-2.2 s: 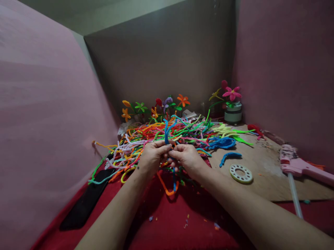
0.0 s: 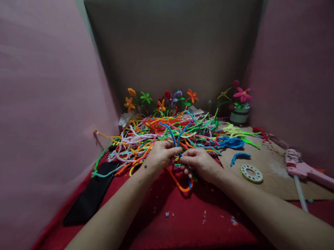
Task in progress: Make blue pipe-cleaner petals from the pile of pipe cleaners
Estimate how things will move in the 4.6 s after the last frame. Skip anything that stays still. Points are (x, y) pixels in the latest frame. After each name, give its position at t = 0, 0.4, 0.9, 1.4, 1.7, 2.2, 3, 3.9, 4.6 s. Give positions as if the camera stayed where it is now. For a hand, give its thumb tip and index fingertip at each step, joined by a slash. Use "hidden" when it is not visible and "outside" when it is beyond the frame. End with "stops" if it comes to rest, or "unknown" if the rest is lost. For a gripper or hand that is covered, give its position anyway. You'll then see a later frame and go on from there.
blue pipe cleaner: (176, 144) (182, 142) (191, 134) (196, 134) (201, 133) (203, 139) (209, 132) (205, 138) (202, 145)
left hand: (184, 149)/(177, 155) (190, 147)/(181, 151) (195, 135)/(190, 138) (198, 140)/(201, 144) (202, 140)/(201, 146) (207, 144)/(200, 146) (210, 138)/(205, 146) (202, 142)/(202, 146) (200, 143)/(199, 148)
right hand: (180, 159)/(182, 161) (184, 155)/(183, 155) (192, 143)/(194, 144) (201, 146)/(202, 148) (207, 146)/(209, 147) (212, 145)/(210, 152) (212, 141)/(216, 149) (205, 143)/(208, 150) (204, 146)/(202, 148)

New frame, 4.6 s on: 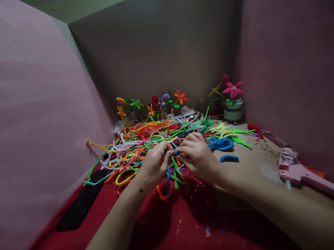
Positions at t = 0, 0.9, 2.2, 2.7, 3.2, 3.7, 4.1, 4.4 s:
blue pipe cleaner: (176, 153) (176, 150) (177, 152) (177, 157) (178, 155) (177, 157) (179, 153) (185, 146)
left hand: (173, 151)/(173, 157) (175, 146)/(173, 153) (175, 151)/(177, 154) (175, 150)/(174, 154) (177, 151)/(177, 154) (178, 148)/(171, 157) (177, 146)/(176, 153) (192, 163)/(186, 168)
right hand: (177, 154)/(177, 156) (175, 153)/(176, 163) (178, 156)/(183, 162) (177, 157)/(180, 164) (173, 160)/(177, 167) (176, 161)/(178, 170) (175, 154)/(177, 160) (182, 145)/(182, 145)

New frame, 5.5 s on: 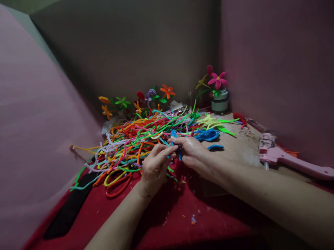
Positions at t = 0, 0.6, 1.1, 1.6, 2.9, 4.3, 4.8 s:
blue pipe cleaner: (175, 140) (172, 140) (167, 142) (165, 144) (164, 141) (168, 144) (171, 144)
left hand: (172, 156)/(177, 148) (165, 152)/(170, 138) (161, 151)/(167, 147) (163, 152)/(164, 154) (163, 147)/(159, 153) (167, 156)/(168, 140) (174, 166)/(171, 141)
right hand: (170, 139)/(172, 139) (169, 144)/(170, 145) (169, 149)/(167, 148) (168, 152)/(163, 152) (166, 145)/(162, 145) (168, 143)/(167, 145) (170, 141)/(172, 142)

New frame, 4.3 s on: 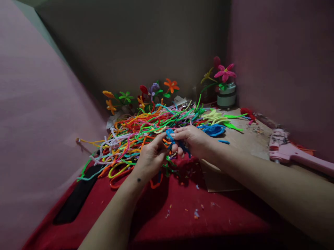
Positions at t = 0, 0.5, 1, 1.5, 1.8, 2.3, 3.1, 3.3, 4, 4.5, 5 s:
blue pipe cleaner: (171, 138) (174, 138) (174, 139) (173, 139) (172, 138) (171, 140) (163, 137) (161, 137) (167, 136) stops
left hand: (170, 150)/(172, 134) (177, 160)/(175, 135) (177, 162)/(175, 137) unknown
right hand: (171, 137)/(170, 138) (173, 134)/(176, 136) (173, 134)/(176, 134) (170, 136)/(173, 136) (169, 135)/(172, 135) (166, 137)/(171, 142) (163, 148)/(165, 151) (164, 151)/(166, 148) (171, 134)/(172, 136) (171, 136)/(170, 138) (170, 144)/(169, 142)

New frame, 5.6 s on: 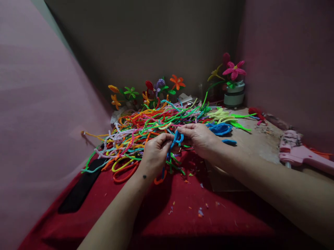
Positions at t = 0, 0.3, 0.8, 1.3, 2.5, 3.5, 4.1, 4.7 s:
left hand: (176, 141)/(178, 139) (175, 146)/(176, 147) (168, 148)/(174, 148) (179, 142)/(179, 145) (172, 144)/(176, 144) (176, 140)/(174, 143) (174, 137)/(172, 135) (174, 141)/(170, 143)
right hand: (176, 128)/(178, 132) (174, 129)/(179, 137) (173, 130)/(177, 137) (175, 127)/(177, 133) (177, 145)/(177, 143) (179, 141)/(178, 144) (176, 142)/(179, 147) (170, 142)/(176, 148)

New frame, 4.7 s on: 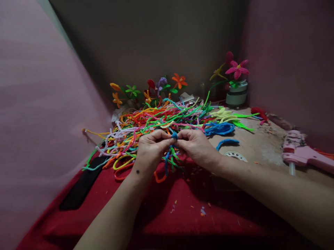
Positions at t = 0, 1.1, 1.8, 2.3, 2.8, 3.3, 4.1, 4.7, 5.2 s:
blue pipe cleaner: (174, 138) (174, 141) (173, 140) (174, 140) (178, 134) (181, 134) (183, 129) (176, 136) (173, 135)
left hand: (177, 139)/(172, 141) (175, 136)/(173, 140) (175, 137)/(173, 139) (173, 134)/(173, 139) (179, 141)/(176, 140) (171, 139)/(172, 143) (191, 144)/(186, 150) (179, 138)/(177, 136) (177, 138)/(177, 132)
right hand: (173, 140)/(178, 146) (174, 146)/(180, 152) (174, 143)/(179, 149) (174, 146)/(179, 150) (175, 135)/(182, 141) (179, 135)/(185, 141) (180, 131)/(185, 137) (176, 137)/(182, 143) (177, 135)/(179, 139)

